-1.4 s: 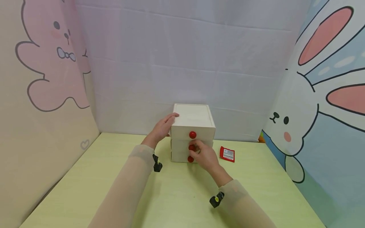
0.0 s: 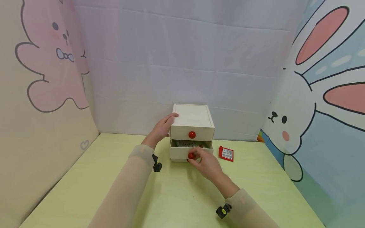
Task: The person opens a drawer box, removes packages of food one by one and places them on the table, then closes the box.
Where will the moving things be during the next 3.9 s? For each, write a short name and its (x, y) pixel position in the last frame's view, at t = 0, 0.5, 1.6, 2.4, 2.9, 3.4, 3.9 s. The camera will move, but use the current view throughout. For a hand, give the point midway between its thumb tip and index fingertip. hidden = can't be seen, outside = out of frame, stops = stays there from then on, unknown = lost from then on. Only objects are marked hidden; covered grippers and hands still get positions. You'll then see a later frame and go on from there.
white middle drawer with red knob: (189, 152) (189, 153) (189, 158) (189, 161) (189, 162) stops
right hand: (188, 158) (189, 160) (189, 165) (190, 168) (190, 170) (190, 172) (190, 173)

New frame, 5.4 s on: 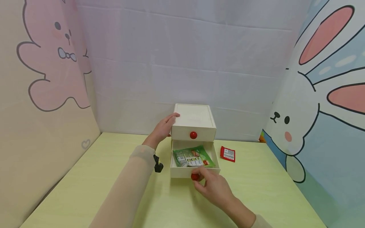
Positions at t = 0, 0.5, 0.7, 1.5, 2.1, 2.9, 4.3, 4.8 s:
right hand: (192, 180) (192, 182) (192, 183) (193, 181) (199, 159) (200, 166) (203, 156) (206, 152)

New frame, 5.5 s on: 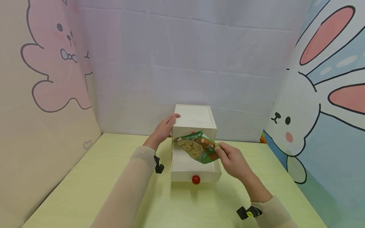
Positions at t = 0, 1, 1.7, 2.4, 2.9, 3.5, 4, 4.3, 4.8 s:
green and brown soup packet: (198, 148) (235, 122) (248, 127) (253, 142) (254, 152) stops
right hand: (213, 150) (244, 133) (256, 137) (262, 150) (262, 158) (262, 161) (262, 162) (261, 157) (243, 146)

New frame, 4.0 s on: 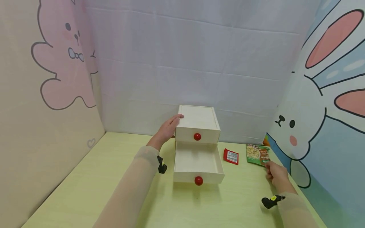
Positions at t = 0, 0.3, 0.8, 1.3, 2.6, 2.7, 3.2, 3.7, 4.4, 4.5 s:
white middle drawer with red knob: (197, 175) (197, 175) (197, 175) (197, 175) (197, 175) (197, 175) (196, 174) (195, 173) (194, 170) (194, 168)
right hand: (266, 164) (264, 159) (246, 148) (226, 146) (198, 177) (197, 180) (196, 183) (195, 181) (193, 177) (193, 176)

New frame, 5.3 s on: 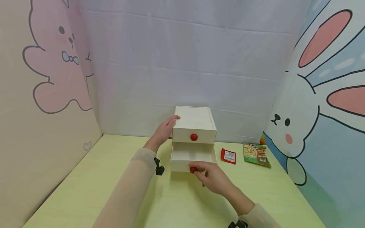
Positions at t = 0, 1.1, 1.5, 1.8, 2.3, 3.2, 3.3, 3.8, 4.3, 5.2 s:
white middle drawer with red knob: (190, 164) (191, 159) (190, 156) (190, 154) (190, 151) (190, 148) stops
right hand: (190, 170) (190, 165) (190, 161) (190, 159) (190, 156) (190, 151) (190, 151) (191, 152) (191, 164) (190, 162)

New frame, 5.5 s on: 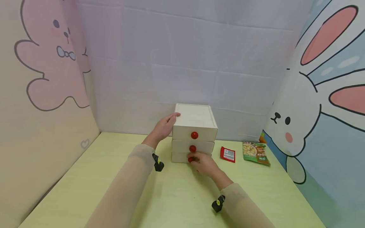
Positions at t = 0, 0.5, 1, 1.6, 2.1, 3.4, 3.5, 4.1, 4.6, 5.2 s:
white bottom drawer with red knob: (188, 158) (188, 158) (188, 158) (188, 160) (188, 160) (188, 166) (188, 168) stops
right hand: (188, 161) (188, 161) (188, 161) (188, 164) (187, 159) (187, 167) (187, 168) (187, 173) stops

